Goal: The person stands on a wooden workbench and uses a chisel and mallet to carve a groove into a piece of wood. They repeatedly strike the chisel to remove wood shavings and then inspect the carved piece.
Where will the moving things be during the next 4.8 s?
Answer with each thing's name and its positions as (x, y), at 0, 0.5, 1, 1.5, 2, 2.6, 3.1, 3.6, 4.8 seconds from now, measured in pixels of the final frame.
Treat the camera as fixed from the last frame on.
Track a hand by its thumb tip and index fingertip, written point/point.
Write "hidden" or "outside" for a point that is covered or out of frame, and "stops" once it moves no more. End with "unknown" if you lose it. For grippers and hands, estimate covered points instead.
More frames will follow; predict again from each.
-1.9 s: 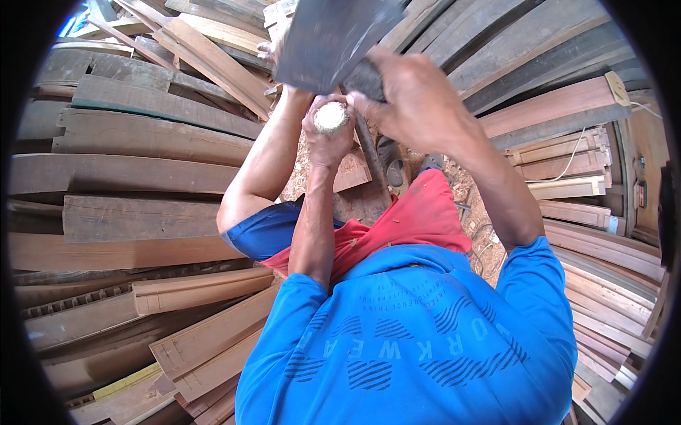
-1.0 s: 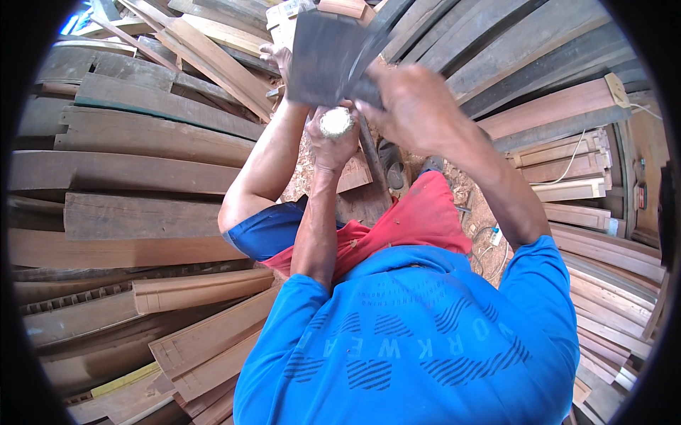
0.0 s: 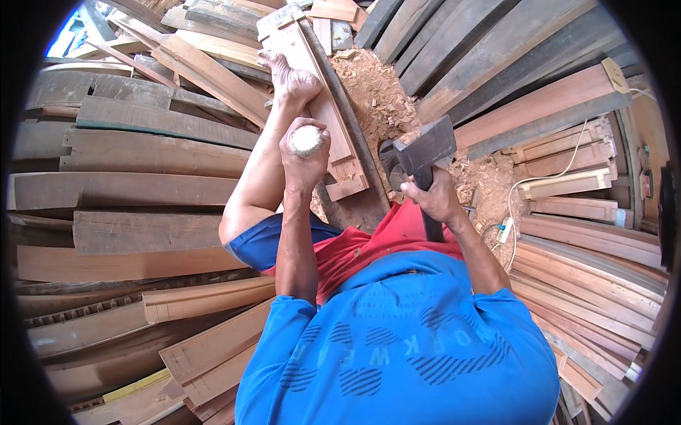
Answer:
dark wooden mallet: (425, 155) (436, 149) (458, 109) (453, 102) (396, 27) (372, 42) (382, 101) (517, 127) (558, 122)
chisel with a worn pale handle end: (306, 141) (318, 116) (309, 129) (322, 139) (328, 133) (316, 117) (333, 134) (400, 113) (405, 128)
left hand: (327, 135)/(324, 132) (340, 104)/(335, 98) (329, 115)/(324, 110) (341, 126)/(332, 120) (347, 125)/(340, 117) (338, 113)/(329, 109) (352, 132)/(345, 127) (419, 120)/(407, 116) (420, 142)/(412, 132)
right hand: (405, 186)/(411, 180) (415, 175)/(421, 172) (418, 145)/(426, 139) (396, 141)/(406, 134) (342, 81)/(357, 50) (360, 94)/(372, 67) (387, 151)/(393, 133) (482, 147)/(486, 140) (512, 125)/(515, 121)

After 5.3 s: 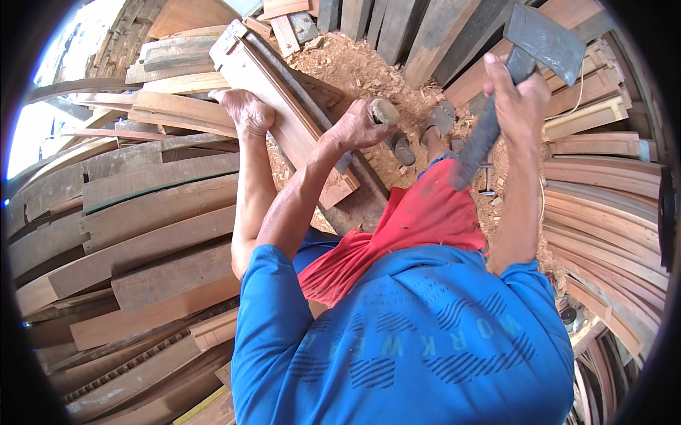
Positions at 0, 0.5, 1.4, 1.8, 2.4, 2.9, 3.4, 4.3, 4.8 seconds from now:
dark wooden mallet: (537, 51) (452, 90) (540, 69) (444, 86) (468, 77) (401, 128) (501, 94) (513, 91) (411, 107)
chisel with a worn pale handle end: (379, 115) (351, 118) (357, 126) (365, 129) (364, 130) (305, 135) (350, 116) (366, 132) (362, 124)
left hand: (398, 129)/(390, 119) (377, 119)/(362, 117) (381, 131)/(370, 124) (384, 139)/(374, 126) (379, 140)/(372, 130) (329, 134)/(318, 133) (376, 117)/(360, 117) (388, 140)/(377, 132) (386, 135)/(377, 125)
right hand: (475, 64)/(486, 72) (432, 132)/(438, 124) (492, 82)/(496, 88) (429, 122)/(435, 124) (437, 107)/(443, 113) (397, 168)/(406, 158) (467, 125)/(475, 122) (472, 126)/(480, 120) (411, 145)/(422, 132)

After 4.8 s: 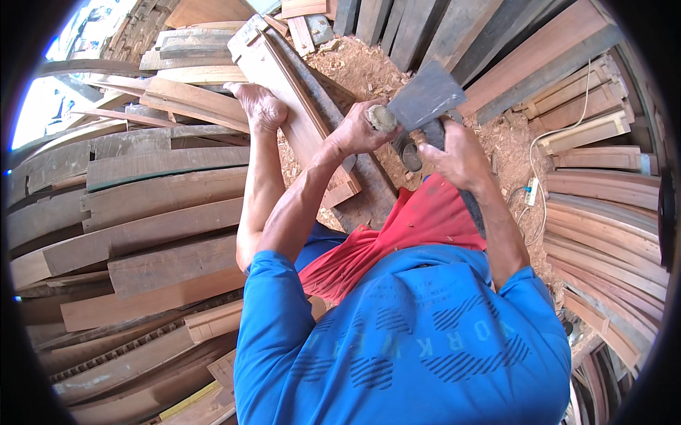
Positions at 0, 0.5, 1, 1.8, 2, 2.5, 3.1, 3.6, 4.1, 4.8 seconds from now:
dark wooden mallet: (428, 104) (434, 108) (520, 83) (504, 81) (507, 81) (512, 75) (512, 79) (411, 134) (433, 130) (459, 128)
chisel with a worn pale handle end: (379, 119) (389, 120) (383, 114) (366, 119) (374, 126) (365, 124) (381, 130) (311, 137) (438, 187) (451, 185)
left hand: (402, 130)/(393, 120) (408, 131)/(400, 116) (407, 126)/(395, 117) (390, 123)/(375, 119) (396, 133)/(382, 125) (386, 130)/(374, 124) (398, 144)/(389, 133) (343, 138)/(327, 127) (438, 203)/(444, 178) (324, 203)/(298, 185)
right hand: (427, 140)/(437, 129) (428, 144)/(435, 134) (481, 110)/(488, 112) (474, 116)/(479, 112) (458, 109)/(468, 109) (472, 106)/(480, 102) (458, 103)/(463, 106) (410, 172)/(421, 168) (437, 163)/(429, 156) (452, 163)/(450, 156)

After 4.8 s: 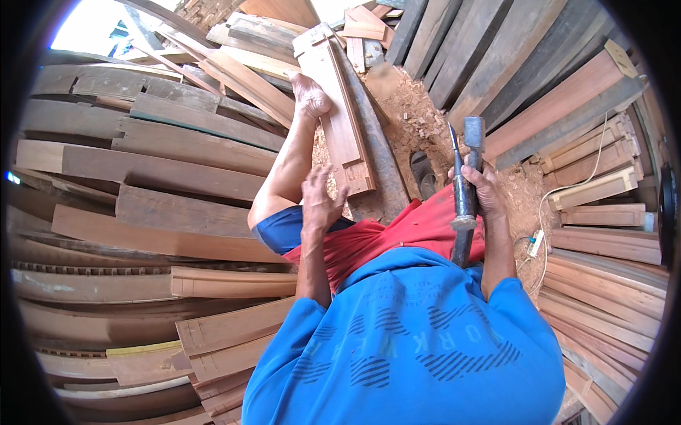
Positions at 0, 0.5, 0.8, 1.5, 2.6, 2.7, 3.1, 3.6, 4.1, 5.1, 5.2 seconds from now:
dark wooden mallet: (475, 140) (505, 158) (529, 188) (460, 150) (404, 143) (406, 143) (407, 144) (403, 118) (368, 104) (330, 111) (327, 129)
chisel with a worn pale handle end: (461, 189) (477, 210) (499, 233) (454, 207) (412, 191) (414, 192) (415, 191) (410, 176) (318, 133) (329, 154) (331, 157)
grooved light wooden board: (338, 109) (338, 109) (337, 103) (330, 136) (333, 128) (334, 128) (338, 127) (331, 118) (268, 130) stops
left hand: (344, 189)/(327, 165) (299, 182)/(279, 177) (368, 198)/(341, 184) (337, 232)/(324, 205) (337, 199)/(317, 186) (328, 194)/(317, 187) (323, 192)/(325, 195) (343, 181)/(325, 167) (339, 127)/(332, 123) (347, 146)/(337, 141) (349, 148)/(338, 141)
right hand: (464, 167)/(464, 165) (488, 189)/(490, 177) (508, 213)/(511, 203) (452, 182)/(453, 175) (403, 173)/(406, 168) (405, 173)/(407, 168) (406, 173)/(409, 169) (399, 150)/(404, 150) (361, 135)/(373, 140) (345, 138)/(352, 124) (350, 144)/(358, 131)

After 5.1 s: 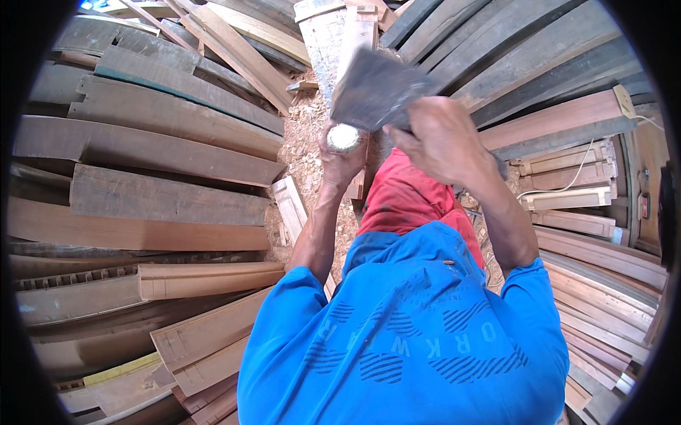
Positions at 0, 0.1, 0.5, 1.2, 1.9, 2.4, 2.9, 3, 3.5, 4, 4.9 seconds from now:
dark wooden mallet: (381, 93) (365, 112) (392, 66) (387, 103) (493, 138) (494, 140) (452, 122) (461, 109) (525, 107) (391, 61) (444, 115)
chisel with a worn pale handle end: (343, 138) (346, 142) (336, 137) (340, 130) (474, 189) (473, 196) (358, 147) (332, 130) (334, 137) (340, 137) (433, 175)
left hand: (366, 132)/(355, 124) (369, 135)/(358, 125) (354, 126)/(344, 123) (362, 133)/(353, 124) (433, 195)/(438, 157) (390, 195)/(383, 162) (388, 150)/(379, 134) (359, 128)/(346, 118) (354, 127)/(343, 124) (357, 131)/(345, 125) (451, 184)/(456, 174)
right hand: (396, 129)/(405, 114) (392, 136)/(402, 121) (391, 117)/(403, 99) (394, 143)/(393, 126) (477, 165)/(476, 152) (478, 166)/(477, 155) (439, 149)/(437, 150) (440, 148)/(439, 142) (466, 136)/(464, 131) (378, 115)/(387, 93) (435, 157)/(428, 149)

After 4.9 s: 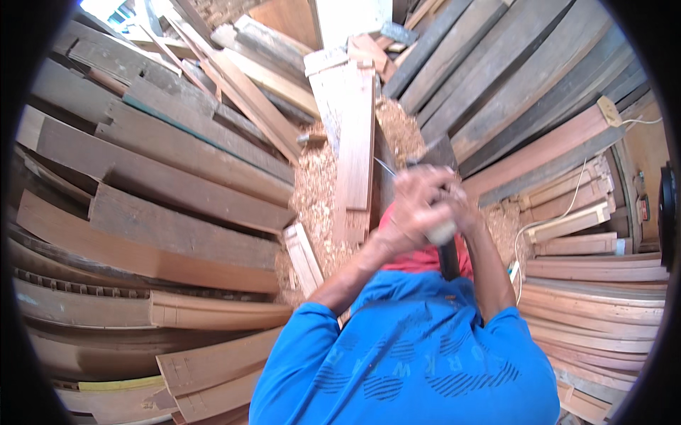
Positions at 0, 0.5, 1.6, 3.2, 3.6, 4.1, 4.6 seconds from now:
dark wooden mallet: (436, 159) (493, 180) (486, 204) (496, 194) (493, 192) (490, 192) (490, 185)
chisel with a worn pale handle end: (428, 212) (476, 232) (497, 239) (515, 219) (514, 219) (511, 217) (507, 216)
grooved light wooden board: (355, 154) (355, 154) (363, 116) (369, 147) (358, 156) (367, 151) (400, 200)
left hand: (444, 219)/(448, 210) (416, 193)/(410, 155) (362, 145)/(331, 129) (371, 173)/(328, 165) (351, 179)/(319, 177) (372, 185)/(332, 167) (408, 243)/(373, 230)
right hand: (430, 199)/(425, 192) (476, 205)/(476, 198) (482, 219)/(482, 220) (500, 209)/(501, 210) (499, 208)/(501, 208) (495, 208)/(497, 208) (492, 202)/(493, 203)

